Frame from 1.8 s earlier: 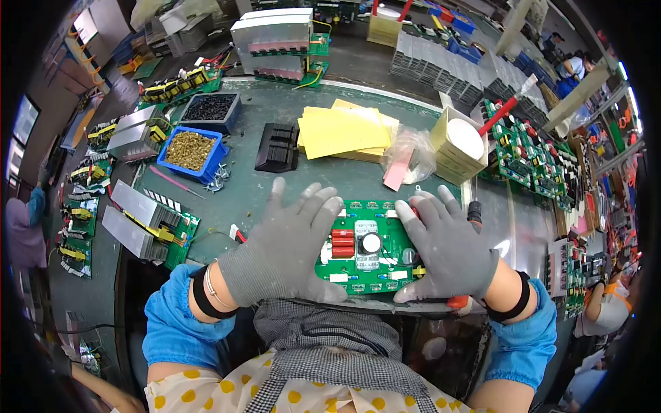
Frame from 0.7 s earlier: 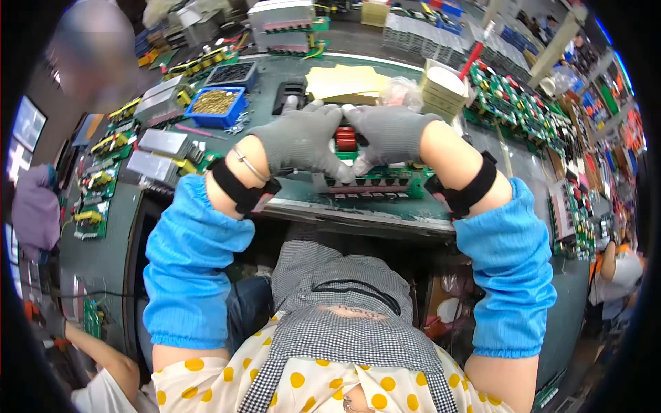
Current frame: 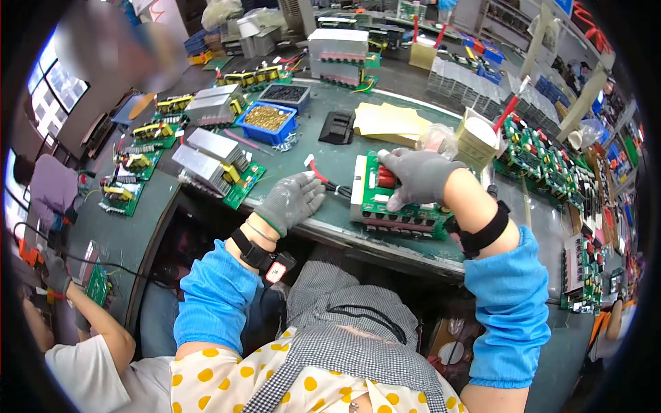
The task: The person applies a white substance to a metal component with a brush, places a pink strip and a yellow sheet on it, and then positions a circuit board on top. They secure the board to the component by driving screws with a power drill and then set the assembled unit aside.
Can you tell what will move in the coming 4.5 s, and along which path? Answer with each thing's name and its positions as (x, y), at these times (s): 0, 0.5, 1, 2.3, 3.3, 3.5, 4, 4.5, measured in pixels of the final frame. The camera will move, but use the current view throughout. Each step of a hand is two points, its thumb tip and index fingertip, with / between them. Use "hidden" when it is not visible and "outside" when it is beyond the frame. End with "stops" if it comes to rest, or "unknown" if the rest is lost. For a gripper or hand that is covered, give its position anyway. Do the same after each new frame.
left hand: (305, 172)/(314, 173) (321, 140)/(326, 150) (359, 182)/(344, 185) (371, 183)/(356, 179) (376, 180)/(375, 166) stops
right hand: (395, 210)/(386, 155) (395, 213)/(392, 177) (390, 209)/(390, 165) (392, 211)/(389, 165) (391, 204)/(391, 156) (389, 204)/(390, 156) (388, 203)/(389, 157) (389, 209)/(384, 159)

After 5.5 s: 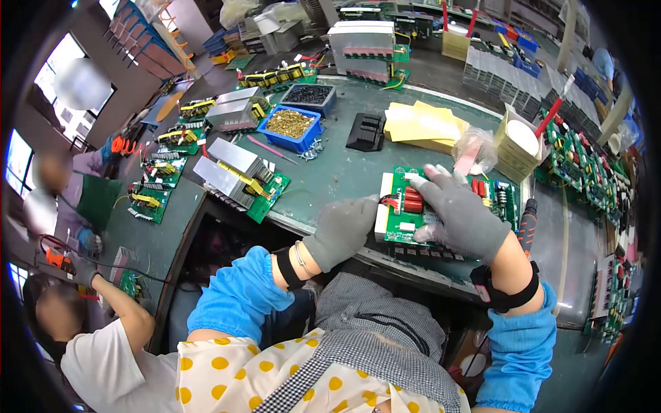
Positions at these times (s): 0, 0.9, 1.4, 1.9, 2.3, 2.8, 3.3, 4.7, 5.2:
orange and black power drill: (527, 227) (527, 227) (527, 227) (518, 255) (553, 274) (562, 149) (439, 144) (585, 215) (583, 240)
left hand: (366, 218)/(372, 206) (327, 152)/(327, 139) (294, 118)/(290, 117) (306, 92)/(307, 98) (324, 123)/(335, 126) (330, 152)/(345, 160) (340, 165)/(358, 183) (341, 153)/(329, 146) (345, 152)/(332, 145)
right hand: (418, 237)/(415, 178) (423, 238)/(416, 178) (547, 242)/(554, 206) (524, 240)/(519, 232) (557, 258)/(564, 246) (589, 178)/(580, 112) (463, 185)/(514, 69) (585, 217)/(606, 169) (587, 234)/(606, 187)

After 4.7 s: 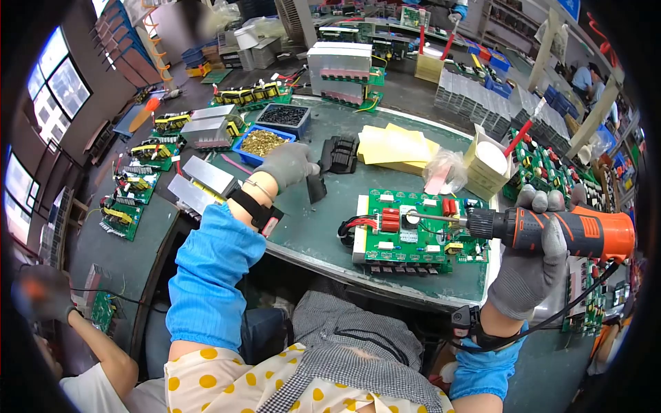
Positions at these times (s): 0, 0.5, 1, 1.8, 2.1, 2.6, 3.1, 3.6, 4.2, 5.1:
orange and black power drill: (553, 231) (546, 275) (506, 243) (445, 196) (435, 153) (352, 62) (404, 51) (444, 148) (369, 157) (435, 195)
black plastic plate: (316, 186) (310, 188) (337, 218) (348, 218) (348, 217) (349, 216) (342, 217) stops
left hand: (316, 175)/(304, 168) (319, 175)/(307, 167) (339, 203)/(340, 214) (351, 200)/(345, 216) (351, 201)/(344, 218) (354, 202)/(349, 221) (326, 195)/(333, 199) (305, 195)/(317, 186) (300, 187)/(317, 198) (322, 217)/(307, 167)
right hand: (553, 232)/(574, 188) (555, 246)/(574, 202) (542, 240)/(569, 182) (506, 212)/(539, 157) (429, 167)/(474, 121) (344, 129)/(355, 99) (383, 137)/(403, 59) (449, 150)/(477, 94) (446, 168)/(466, 114) (473, 185)/(496, 141)

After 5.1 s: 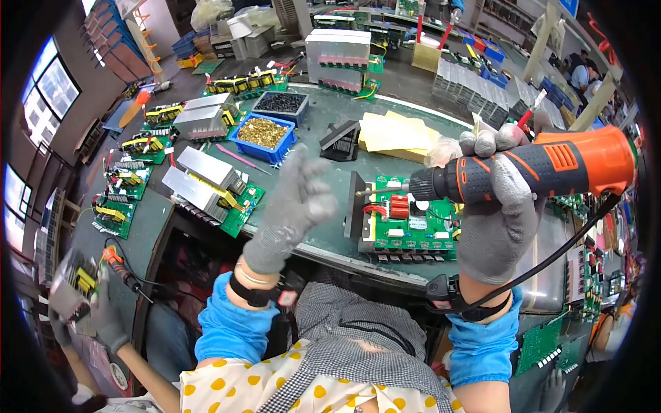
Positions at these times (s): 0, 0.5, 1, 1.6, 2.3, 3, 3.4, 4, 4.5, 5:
orange and black power drill: (527, 170) (502, 181) (475, 137) (401, 108) (540, 261) (459, 305) (485, 294) (470, 307) (458, 313) (388, 312)
left hand: (335, 205)/(315, 153) (371, 252)/(353, 165) (368, 251)/(359, 175) (366, 250)/(368, 180) (345, 246)/(335, 167) (478, 301)/(481, 267) (300, 162)/(296, 155) (297, 181)/(296, 171) (302, 206)/(302, 197) (316, 187)/(326, 191)
right hand: (499, 169)/(517, 128) (460, 194)/(491, 125) (395, 196)/(411, 134) (359, 210)/(352, 138) (480, 313)/(561, 200) (485, 323)/(430, 303) (491, 315)/(477, 264) (478, 326)/(462, 279) (459, 339)/(445, 288) (383, 342)/(381, 295)

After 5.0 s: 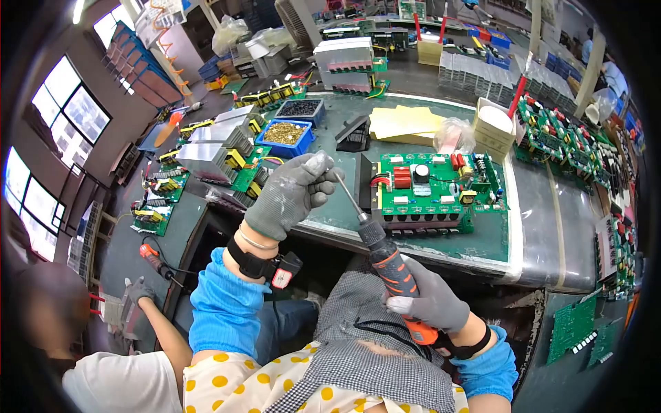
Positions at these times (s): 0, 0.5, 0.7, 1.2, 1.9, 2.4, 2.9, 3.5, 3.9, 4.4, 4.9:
green circuit board assembly with heatsink: (432, 188) (432, 188) (432, 188) (432, 188) (454, 189) (453, 182) stops
orange and black power drill: (397, 277) (405, 286) (410, 286) (437, 293) (480, 323) (478, 319) (452, 327) (453, 332) (448, 337) (446, 335) (454, 338)
left hand: (316, 155)/(328, 162) (326, 154)/(338, 167) (336, 155)/(347, 166) (403, 162)/(401, 179) (426, 227)/(442, 184) (435, 213)/(440, 181) (420, 228)/(438, 181) (419, 213)/(438, 182) stops
right hand: (390, 307)/(390, 262) (401, 313)/(392, 275) (403, 314)/(402, 270) (425, 321)/(431, 273) (484, 341)/(469, 305) (481, 340)/(466, 303) (458, 338)/(438, 311) (469, 329)/(439, 319) (465, 328)/(435, 322) (458, 330)/(429, 327) (456, 323)/(443, 313)

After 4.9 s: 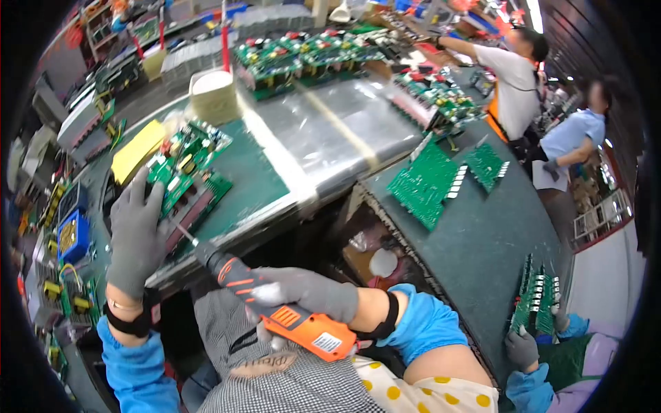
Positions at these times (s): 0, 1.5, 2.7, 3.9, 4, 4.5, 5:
green circuit board assembly with heatsink: (184, 170) (212, 172) (192, 166) (160, 162) stops
orange and black power drill: (274, 305) (314, 218) (278, 172) (278, 200) (271, 207) (234, 228) (216, 253)
black plastic plate: hidden (277, 213) (264, 140) (221, 112) stops
left hand: (160, 219)/(158, 186) (265, 268)/(268, 243) (162, 222)/(168, 199) (195, 173)/(175, 122) (145, 189)/(131, 150) (107, 249)/(102, 248) (83, 210)/(91, 202)
right hand: (254, 294)/(241, 292) (325, 224)/(305, 206) (284, 141)/(269, 149) (286, 188)/(275, 175) (278, 202)/(269, 192) (236, 239)/(231, 219) (224, 276)/(206, 244)

